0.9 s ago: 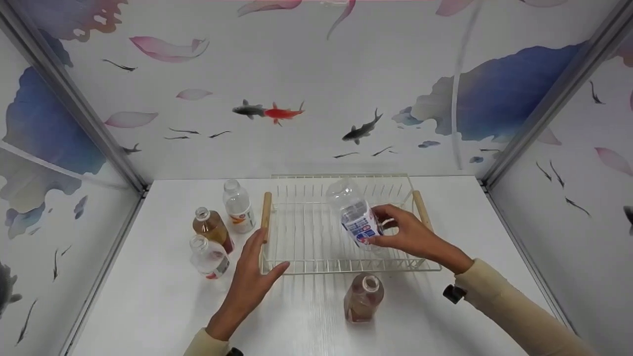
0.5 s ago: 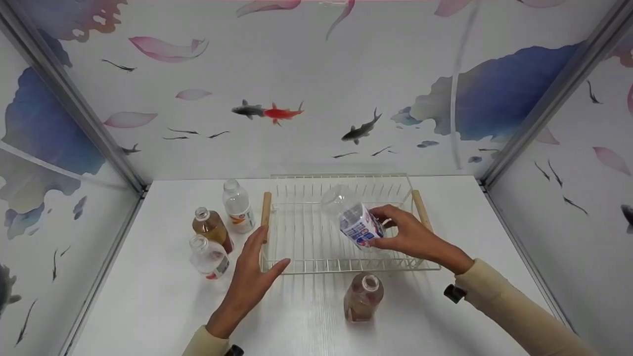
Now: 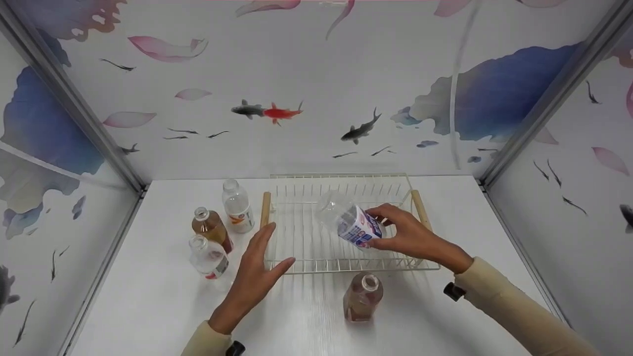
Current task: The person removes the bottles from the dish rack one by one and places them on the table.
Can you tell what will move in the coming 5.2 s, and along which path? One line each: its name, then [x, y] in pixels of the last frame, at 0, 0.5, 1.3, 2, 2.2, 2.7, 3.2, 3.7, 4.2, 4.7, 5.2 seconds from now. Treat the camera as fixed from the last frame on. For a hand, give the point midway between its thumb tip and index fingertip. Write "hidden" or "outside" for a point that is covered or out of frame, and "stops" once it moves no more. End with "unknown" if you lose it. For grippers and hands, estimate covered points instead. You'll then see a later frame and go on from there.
clear plastic bottle with blue and white label: [351, 222] [349, 227] [348, 234] [347, 237] [348, 237] [346, 239] [345, 239] [342, 238] [333, 237] [322, 239] [316, 252]
left hand: [290, 241] [298, 239] [317, 233] [335, 232] [338, 234] [345, 237] [350, 239] [344, 240] [336, 239] [325, 243] [318, 255]
right hand: [369, 230] [365, 232] [363, 234] [362, 236] [360, 236] [356, 238] [352, 239] [352, 232] [358, 224] [367, 222] [376, 225]

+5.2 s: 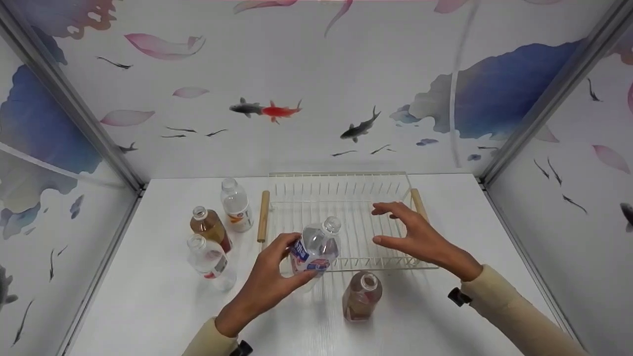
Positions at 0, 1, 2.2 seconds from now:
clear plastic bottle with blue and white label: [315, 251] [316, 280] [318, 293]
left hand: [317, 255] [320, 282] [322, 293]

